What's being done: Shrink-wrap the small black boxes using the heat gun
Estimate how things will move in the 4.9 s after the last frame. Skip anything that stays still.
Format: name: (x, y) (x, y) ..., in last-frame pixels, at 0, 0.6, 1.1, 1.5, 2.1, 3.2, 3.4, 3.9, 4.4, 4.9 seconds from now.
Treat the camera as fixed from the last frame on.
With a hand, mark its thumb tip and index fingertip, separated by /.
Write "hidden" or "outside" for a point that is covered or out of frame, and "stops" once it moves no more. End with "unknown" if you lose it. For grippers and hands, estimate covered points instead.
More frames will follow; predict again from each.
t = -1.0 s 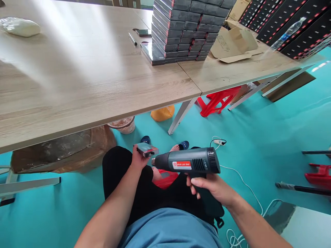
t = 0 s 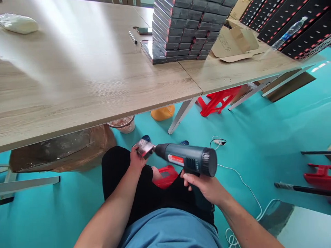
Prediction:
black heat gun: (190, 158) (203, 160) (204, 153) (199, 146) (193, 143) (193, 142) (189, 147) (197, 142) (193, 140) (192, 162)
small black box in shrink film: (145, 147) (147, 150) (154, 151) (161, 149) (162, 150) (156, 149) (155, 150) (158, 148) (154, 153) (150, 151)
left hand: (140, 145)/(145, 141) (141, 149)/(146, 142) (150, 149)/(151, 143) (157, 155)/(157, 149) (156, 156)/(157, 149) (153, 154)/(157, 148) (154, 153)/(158, 148) (152, 153)/(155, 146) (150, 150)/(153, 146) (145, 148)/(148, 145)
right hand: (186, 173)/(183, 176) (202, 175)/(196, 173) (202, 166)/(197, 165) (191, 161)/(189, 162) (188, 160)/(186, 162) (192, 157)/(190, 158) (187, 161)/(184, 160) (194, 157)/(191, 157) (192, 154)/(188, 154) (192, 181)/(193, 183)

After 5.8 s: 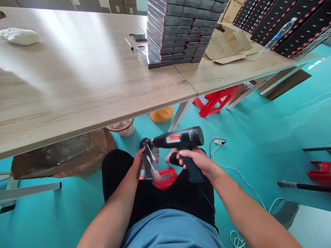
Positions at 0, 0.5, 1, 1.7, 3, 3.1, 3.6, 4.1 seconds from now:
black heat gun: (181, 138) (175, 151) (184, 156) (186, 156) (189, 140) (185, 141) (187, 168) (186, 135)
small black box in shrink film: (148, 163) (149, 156) (144, 153) (152, 153) (152, 159) (151, 159) (148, 155) (149, 160)
left hand: (147, 146)/(156, 148) (146, 145)/(155, 146) (138, 148)/(145, 147) (151, 154)/(152, 149) (149, 153)/(150, 148) (148, 151)/(149, 148) (144, 149)/(146, 147) (145, 145)/(155, 145)
right hand: (180, 152)/(178, 155) (178, 168)/(180, 170) (184, 173)/(182, 174) (187, 173)/(184, 172) (185, 154)/(184, 157) (185, 156)/(182, 157) (189, 189)/(193, 190) (182, 150)/(184, 154)

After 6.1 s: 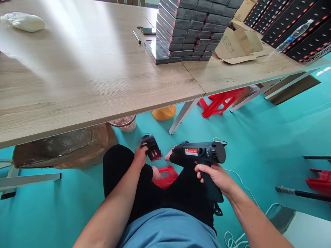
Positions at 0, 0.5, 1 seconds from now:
black heat gun: (201, 153) (187, 149) (197, 145)
right hand: (196, 167)/(194, 166) (186, 163)/(183, 163) (190, 158)/(187, 157)

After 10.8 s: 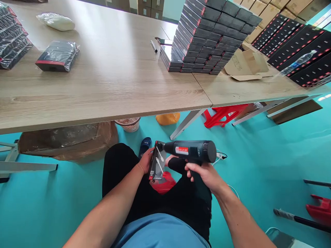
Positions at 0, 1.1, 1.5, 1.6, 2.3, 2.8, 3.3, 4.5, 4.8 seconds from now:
black heat gun: (191, 151) (186, 160) (187, 150) (190, 146) (192, 159) (182, 173) (191, 172) (195, 170) (197, 165)
small black box in shrink film: (157, 162) (158, 161) (155, 160) (157, 161) (156, 156) (153, 152) (153, 151) (154, 153) (150, 149)
left hand: (156, 148)/(162, 153) (157, 148)/(164, 151) (155, 147)/(163, 151) (155, 147)/(163, 152) (151, 144)/(160, 148) (147, 142)/(157, 143) (144, 141)/(156, 141) (148, 142)/(158, 143) (142, 143)/(149, 143)
right hand: (187, 165)/(185, 166) (186, 172)/(184, 174) (184, 168)/(183, 170) (184, 163)/(182, 166) (189, 178)/(190, 181) (183, 192)/(184, 195) (185, 190)/(186, 194) (192, 189)/(189, 188) (191, 180)/(187, 184)

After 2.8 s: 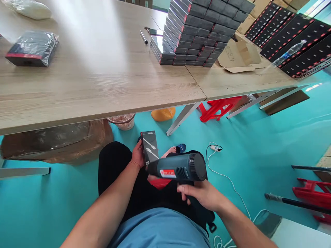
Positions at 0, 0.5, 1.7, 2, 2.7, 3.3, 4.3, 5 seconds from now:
black heat gun: (179, 168) (188, 166) (192, 164) (194, 159) (186, 158) (192, 153) (193, 154) (199, 162)
left hand: (144, 139)/(154, 139) (141, 138)/(152, 138) (145, 139)/(155, 140) (139, 140)/(146, 140) (138, 141)/(146, 139) (135, 142)/(144, 139) (138, 142)/(143, 138) (144, 147)/(145, 144)
right hand: (181, 186)/(182, 189) (182, 184)/(184, 187) (189, 182)/(186, 181) (188, 175)/(185, 178) (181, 171)/(178, 173) (187, 165)/(183, 164) (190, 166)/(185, 165) (197, 176)/(192, 174)

